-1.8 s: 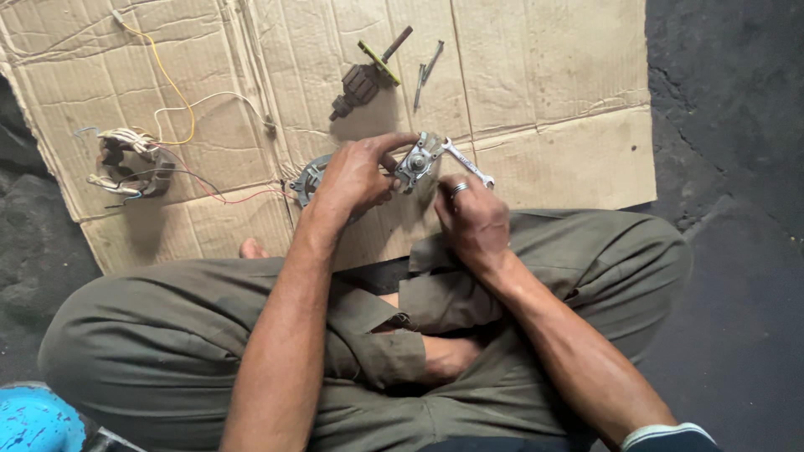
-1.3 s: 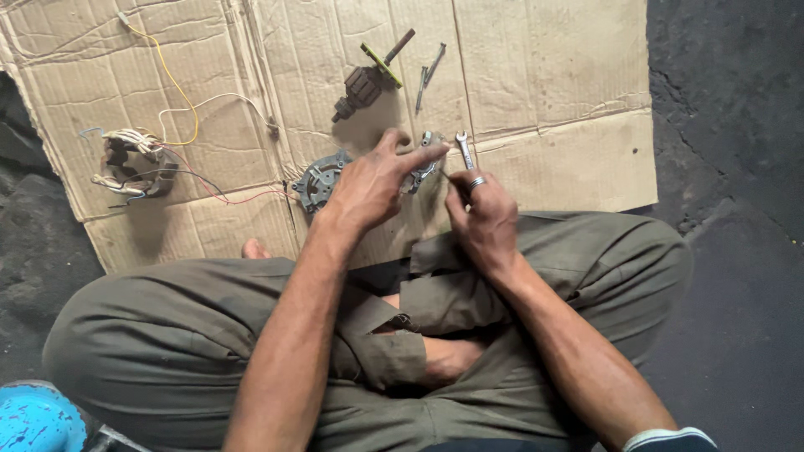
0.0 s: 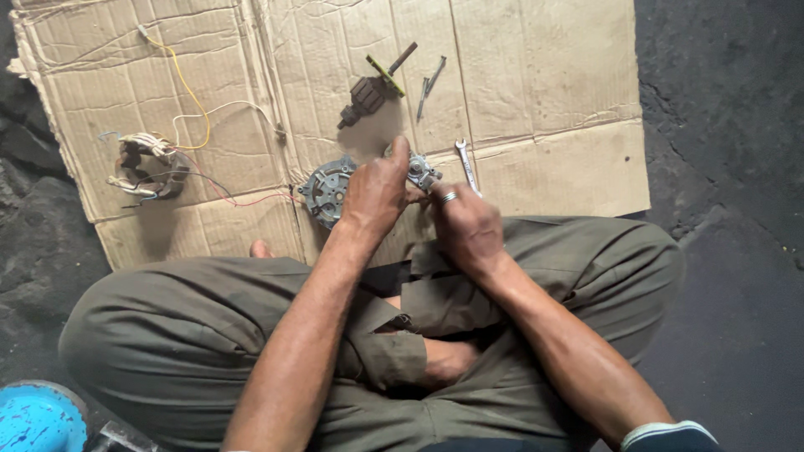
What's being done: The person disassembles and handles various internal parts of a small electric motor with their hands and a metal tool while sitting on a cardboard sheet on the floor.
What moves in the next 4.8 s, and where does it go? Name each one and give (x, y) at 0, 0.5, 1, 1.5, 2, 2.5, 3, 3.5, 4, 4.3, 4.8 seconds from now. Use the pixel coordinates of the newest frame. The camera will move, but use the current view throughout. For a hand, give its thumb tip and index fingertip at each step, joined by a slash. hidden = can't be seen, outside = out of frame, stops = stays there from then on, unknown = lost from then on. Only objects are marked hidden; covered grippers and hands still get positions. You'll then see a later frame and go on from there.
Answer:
U-shaped metal motor bracket: (416, 169) (413, 168) (416, 170) (417, 169) (412, 170) (416, 170) (416, 172) (436, 162) (367, 230) (417, 257) (452, 276)
thin flat metal blade: (431, 187) (427, 186) (434, 180) (431, 180) (426, 181) (431, 178) (432, 179) (487, 163) (460, 282) (443, 294) (467, 264)
left hand: (423, 192)/(397, 159) (423, 191)/(395, 159) (425, 189)/(396, 157) (424, 190)/(394, 158) (424, 192)/(395, 158) (426, 191)/(395, 159) (426, 191)/(395, 159) (442, 186)/(425, 152) (283, 244)/(358, 187) (375, 288)/(393, 238) (342, 297)/(431, 268)
right hand: (435, 197)/(435, 186) (435, 196)/(434, 186) (438, 192)/(439, 182) (434, 195)/(435, 186) (434, 192)/(432, 182) (436, 190)/(438, 180) (436, 193)/(437, 182) (488, 168)/(489, 166) (468, 297)/(469, 281) (458, 312)/(458, 296) (480, 285)/(483, 266)

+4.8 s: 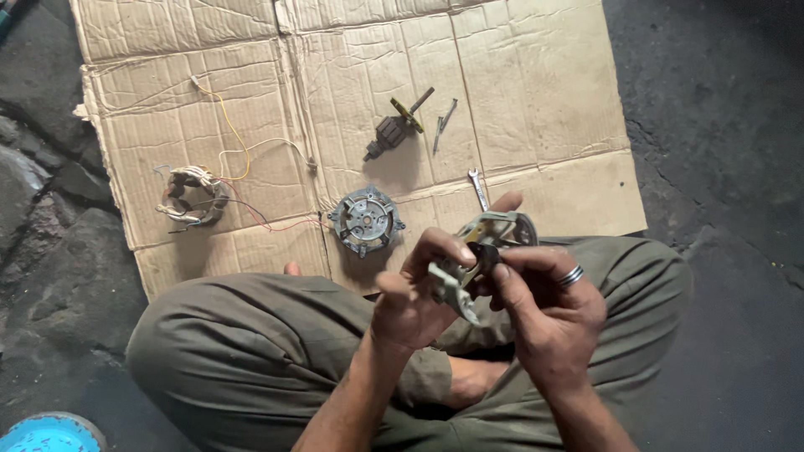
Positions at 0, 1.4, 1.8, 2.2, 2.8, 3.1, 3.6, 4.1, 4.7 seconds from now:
U-shaped metal motor bracket: (481, 255) (442, 254) (439, 252) (438, 252) (440, 257) (445, 264) (444, 268) (454, 268) (460, 264)
thin flat metal blade: (487, 257) (451, 274) (445, 277) (434, 281) hidden hidden hidden (452, 305) (451, 305)
left hand: (387, 277)/(461, 252) (411, 232)/(448, 207) (409, 232)/(446, 208) (408, 233)/(446, 209) (410, 234)/(450, 210) (408, 229)/(465, 227) (402, 226)/(464, 231) (422, 248)/(454, 240) (436, 262)/(445, 251)
right hand: (500, 275)/(502, 258) (463, 283)/(468, 272) (452, 286)/(458, 273) (444, 293)/(447, 277) (446, 301)/(447, 282) (458, 318)/(448, 296) (456, 319)/(447, 298) (459, 322)/(460, 307) (453, 321)/(452, 309)

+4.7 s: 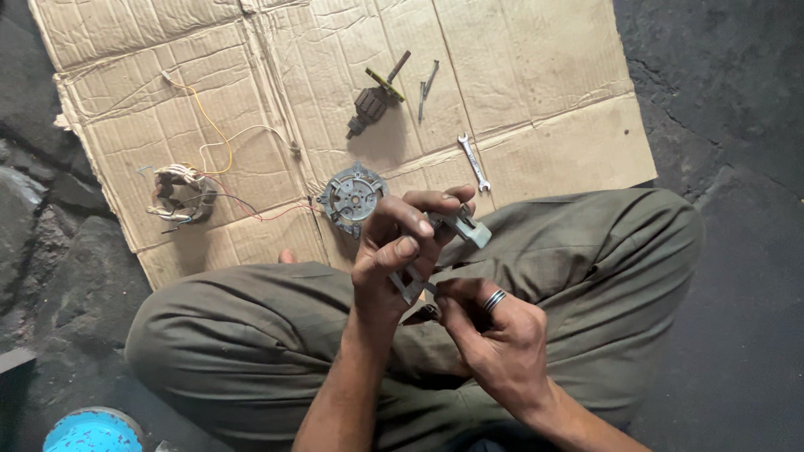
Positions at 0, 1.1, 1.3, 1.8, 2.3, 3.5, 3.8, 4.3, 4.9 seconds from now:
U-shaped metal motor bracket: (440, 245) (500, 235) (500, 237) (499, 233) (494, 229) (245, 222) (233, 246) (236, 243) (273, 69)
thin flat metal blade: (431, 289) (439, 291) (436, 295) (443, 284) (435, 293) (475, 170) stops
round gray motor end housing: (354, 200) (354, 200) (354, 200) (354, 200) (354, 200) (354, 200) (347, 235) (445, 185) (454, 181)
left hand: (413, 245)/(423, 232) (423, 253)/(425, 236) (424, 255)/(426, 238) (425, 250)/(427, 233) (419, 245)/(422, 229) (245, 213)/(248, 193) (250, 227)/(252, 205) (302, 191)/(297, 184) (332, 39)/outside
right hand: (444, 301)/(443, 289) (443, 302)/(436, 296) (439, 306)/(431, 299) (444, 301)/(443, 285) (439, 315)/(439, 293) (405, 223)/(396, 183) (355, 258)/(327, 219) (461, 171)/(448, 148) (474, 166)/(465, 139)

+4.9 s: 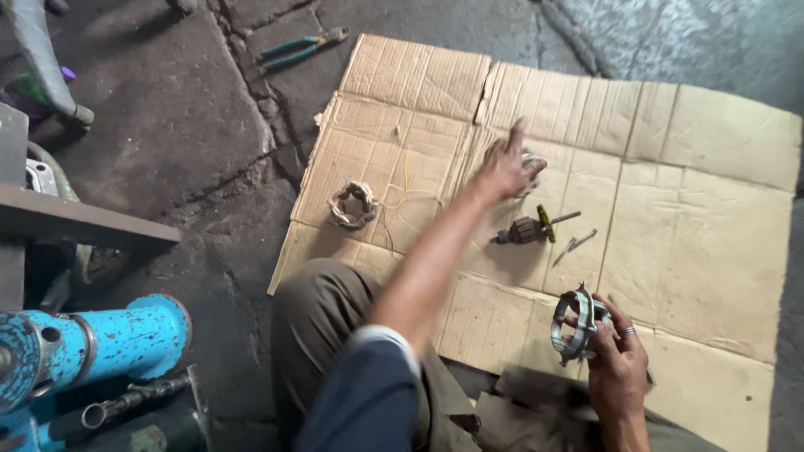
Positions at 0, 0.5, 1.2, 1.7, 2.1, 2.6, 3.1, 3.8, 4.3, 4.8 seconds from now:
U-shaped metal motor bracket: (524, 171) (565, 174) stops
thin flat metal blade: (670, 346) (670, 346) (670, 346) (670, 346) (670, 346) (670, 346) (649, 310) (651, 316) (596, 358) (558, 369)
round gray motor end housing: (578, 325) (555, 329) (530, 336) (534, 330) (539, 323) stops
motor stator with colored wires: (354, 205) (367, 207) (462, 334) (483, 378) (490, 371) (480, 349) (487, 357) (495, 359) (485, 335) (476, 319)
left hand: (540, 165)/(528, 123) (367, 246)/(385, 190) (400, 270)/(493, 250) (434, 310)/(495, 318) (434, 296)/(511, 309) (427, 286)/(499, 291) (434, 296)/(503, 299) (451, 306)/(514, 282) (433, 287)/(497, 276) (428, 282)/(486, 281)
right hand: (599, 324)/(597, 297) (551, 330)/(557, 297) (513, 357)/(520, 305) (516, 352)/(523, 305) (521, 348)/(526, 301) (606, 321)/(624, 304) (639, 325)/(658, 320) (641, 334)/(645, 322) (579, 385)/(563, 369) (537, 408)/(539, 385)

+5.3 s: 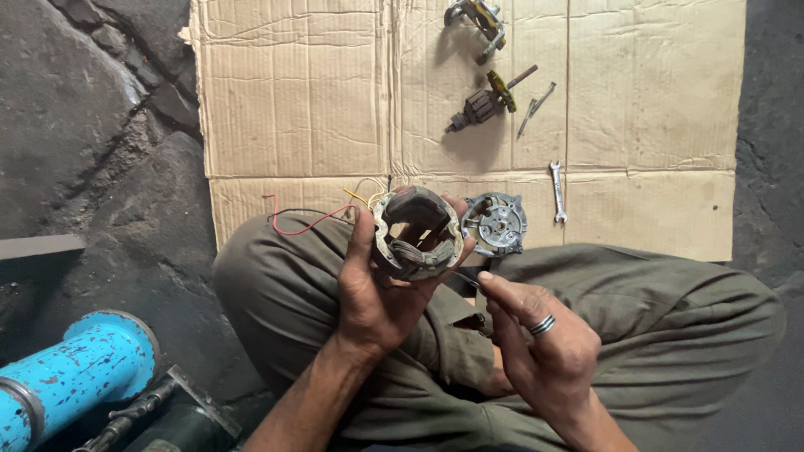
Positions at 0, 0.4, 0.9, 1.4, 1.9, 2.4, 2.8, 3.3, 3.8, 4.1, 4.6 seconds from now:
thin flat metal blade: (469, 280) (466, 277) (461, 282) (470, 276) (478, 272) (478, 273) (499, 270) (495, 278) (488, 284) (491, 281) (495, 272)
motor stator with colored wires: (417, 234) (421, 234) (423, 233) (422, 234) (428, 235) (427, 236) (429, 237) (439, 252) (452, 262) stops
left hand: (354, 208)/(429, 196) (357, 206)/(435, 197) (359, 204)/(437, 195) (361, 207)/(431, 193) (371, 211)/(419, 187) (378, 214)/(421, 189) (374, 214)/(421, 188) (394, 224)/(437, 191) (413, 237)/(454, 199) (416, 239)/(457, 201) (421, 243)/(459, 200)
right hand: (495, 299)/(489, 275) (491, 295)/(485, 271) (490, 297)/(481, 273) (497, 298)/(491, 275) (507, 301)/(496, 272) (508, 304)/(498, 276) (516, 294)/(514, 270) (511, 297)/(500, 273) (508, 299)/(491, 283) (510, 295)/(493, 279) (512, 287)/(498, 274)

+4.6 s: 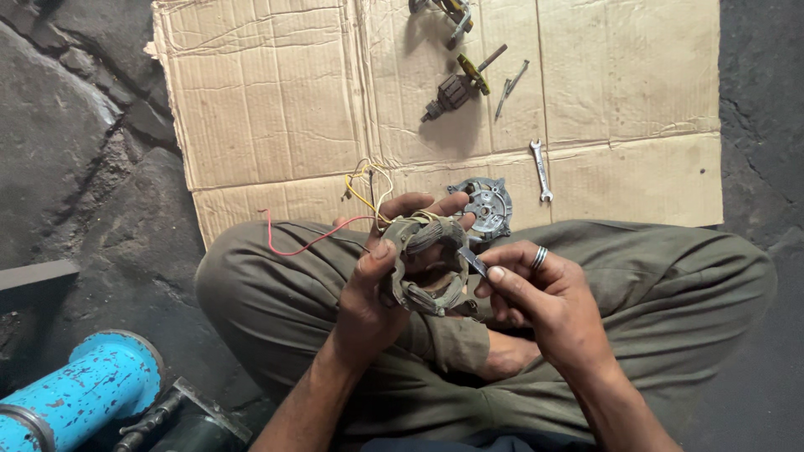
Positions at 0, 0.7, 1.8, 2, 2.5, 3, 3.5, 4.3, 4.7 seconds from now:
thin flat metal blade: (475, 261) (470, 278) (473, 290) (465, 288) (495, 238) (479, 228) (448, 252) (448, 272) (454, 272)
motor stator with colored wires: (428, 264) (424, 263) (424, 264) (424, 263) (415, 248) (395, 237) (409, 248) (412, 250) (416, 250)
left hand: (388, 246)/(426, 195) (380, 239)/(422, 197) (381, 240)/(425, 199) (380, 238)/(425, 199) (371, 227)/(409, 193) (352, 214)/(385, 190) (361, 221)/(405, 193) (368, 223)/(409, 192) (371, 223)/(412, 192)
right hand: (496, 273)/(482, 261) (489, 287)/(481, 276) (486, 295)/(484, 282) (485, 294)/(484, 282) (500, 251)/(502, 240) (488, 242)/(489, 223) (469, 263)/(464, 243) (468, 277)/(467, 264) (473, 277)/(472, 264)

